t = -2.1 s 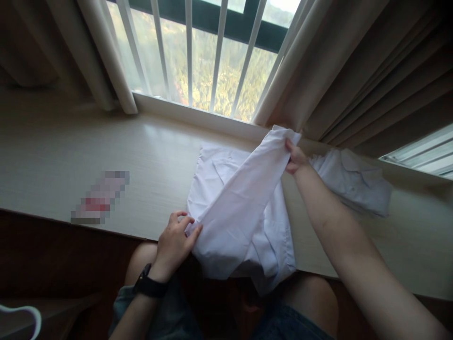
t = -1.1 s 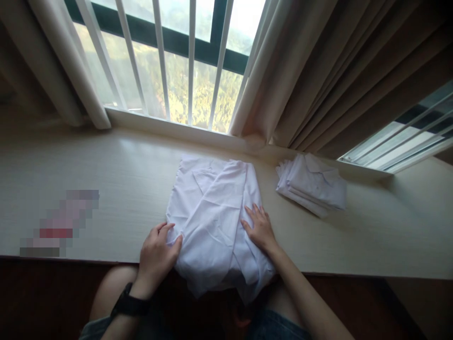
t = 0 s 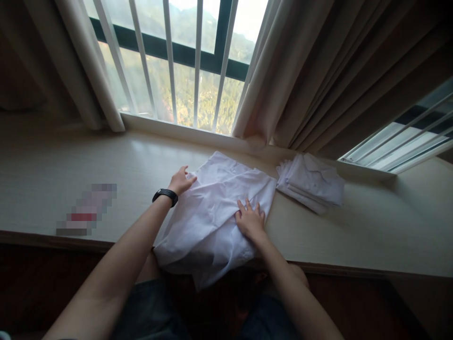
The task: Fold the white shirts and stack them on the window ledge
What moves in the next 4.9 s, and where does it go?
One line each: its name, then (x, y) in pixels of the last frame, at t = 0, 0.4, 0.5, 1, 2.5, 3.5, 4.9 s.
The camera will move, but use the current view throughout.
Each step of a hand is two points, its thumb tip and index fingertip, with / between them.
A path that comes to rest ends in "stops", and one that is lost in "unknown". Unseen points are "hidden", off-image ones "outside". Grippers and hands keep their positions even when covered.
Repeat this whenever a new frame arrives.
white collared shirt: (214, 215) (217, 217) (217, 217) (203, 232) (214, 210) (219, 209) (221, 211)
left hand: (194, 177)/(186, 171) (181, 240)/(177, 242) (184, 253)/(182, 249) (162, 234)/(157, 235) (229, 240)/(228, 233) (224, 227)/(216, 227) (222, 219)/(227, 206)
right hand: (237, 212)/(238, 201) (235, 211)/(231, 199) (235, 210)/(230, 199) (234, 209)/(231, 198) (280, 260)/(279, 257) (300, 257)/(303, 259) unknown

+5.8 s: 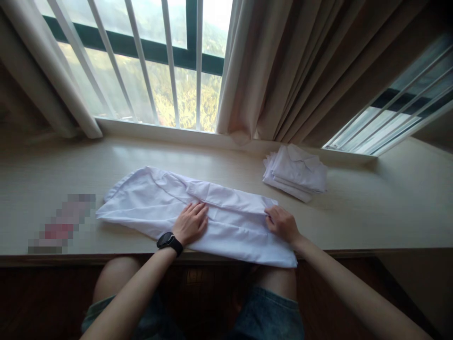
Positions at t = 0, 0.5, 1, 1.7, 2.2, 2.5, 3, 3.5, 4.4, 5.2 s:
white collared shirt: (202, 215) (203, 214) (204, 218) (200, 213) (199, 212) (203, 214) (218, 215) (216, 215) (211, 212) (208, 211)
left hand: (207, 219)/(211, 209) (194, 204)/(201, 195) (184, 193)/(193, 190) (182, 207)/(177, 206) (183, 212)/(175, 207) (189, 218)/(183, 217) (176, 201)/(176, 192) (174, 200)/(173, 193) (165, 183)/(168, 182) (181, 214)/(181, 213)
right hand: (268, 218)/(265, 216) (270, 227)/(265, 223) (270, 226)/(269, 226) (281, 232)/(282, 234) (272, 227)/(273, 214) (269, 222)/(265, 211) (198, 203)/(199, 191) (189, 183)/(189, 183) (199, 202)/(198, 199) (210, 214)/(211, 207)

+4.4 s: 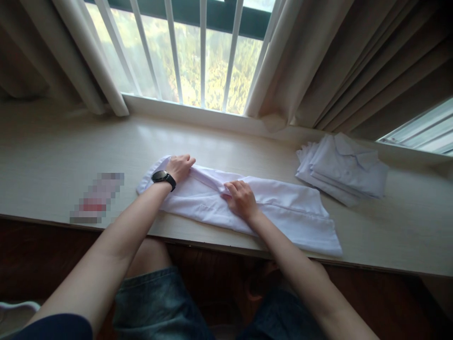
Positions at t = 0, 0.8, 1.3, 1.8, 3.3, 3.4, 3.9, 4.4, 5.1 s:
white collared shirt: (237, 203) (235, 203) (232, 199) (227, 196) (226, 201) (227, 202) (224, 201) (225, 207) (199, 205)
left hand: (189, 167)/(192, 166) (207, 203)/(206, 201) (203, 191)/(199, 187) (195, 189)/(195, 184) (211, 187)/(207, 175) (202, 182)/(197, 171) (237, 202)/(239, 189) (229, 208)/(229, 193) (216, 205)/(220, 194)
right hand: (226, 192)/(224, 188) (237, 205)/(237, 198) (247, 206)/(247, 199) (287, 208)/(294, 208) (318, 200)/(318, 201) (318, 200)/(319, 202) (316, 211)/(321, 218) (322, 220)/(320, 223) (223, 200)/(226, 195)

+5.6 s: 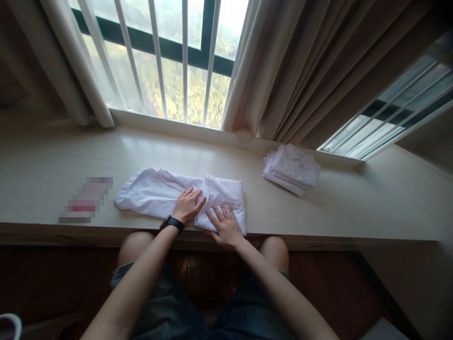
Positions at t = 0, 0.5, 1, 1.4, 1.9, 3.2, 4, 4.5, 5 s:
white collared shirt: (185, 199) (188, 201) (189, 202) (190, 201) (187, 201) (189, 203) (201, 199) (225, 204) (224, 201)
left hand: (203, 198)/(203, 192) (204, 202)/(202, 191) (207, 206)/(199, 208) (207, 207)/(207, 208) (194, 205)/(194, 205) (142, 204)/(133, 202) (183, 187)/(183, 180) (231, 218)/(232, 198) (215, 220)/(219, 207)
right hand: (207, 233)/(206, 212) (211, 229)/(205, 215) (215, 200)/(212, 193) (208, 182)/(212, 180) (202, 175)/(201, 171) (195, 204)/(196, 193) (198, 204)/(200, 194) unknown

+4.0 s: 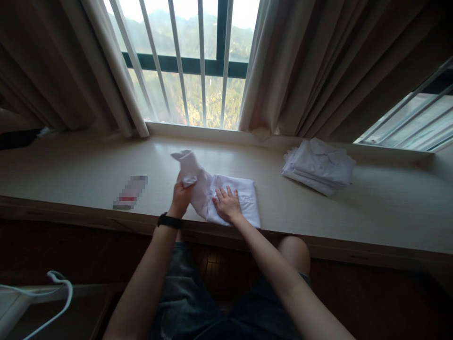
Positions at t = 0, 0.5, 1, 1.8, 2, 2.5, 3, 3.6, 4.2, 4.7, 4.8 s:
white collared shirt: (216, 194) (237, 197) (238, 196) (235, 200) (236, 208) (244, 207) stops
left hand: (199, 181)/(199, 176) (243, 210)/(244, 192) (229, 213)/(233, 202) (227, 184)/(227, 179) (222, 190)/(219, 188) unknown

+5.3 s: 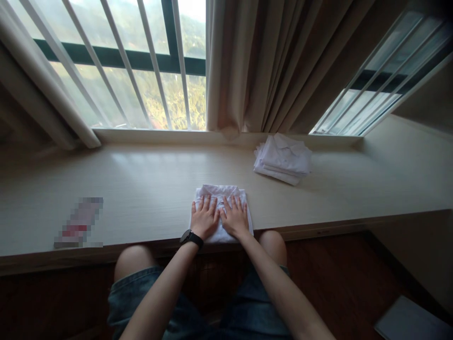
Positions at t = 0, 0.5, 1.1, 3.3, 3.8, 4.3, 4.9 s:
white collared shirt: (221, 213) (220, 213) (221, 215) hidden hidden (297, 150) (290, 156)
left hand: (219, 210)/(218, 197) (213, 224)/(215, 210) (194, 234)/(188, 232) (207, 209)/(203, 212) stops
right hand: (221, 210)/(225, 196) (228, 223)/(227, 209) (246, 234)/(251, 231) unknown

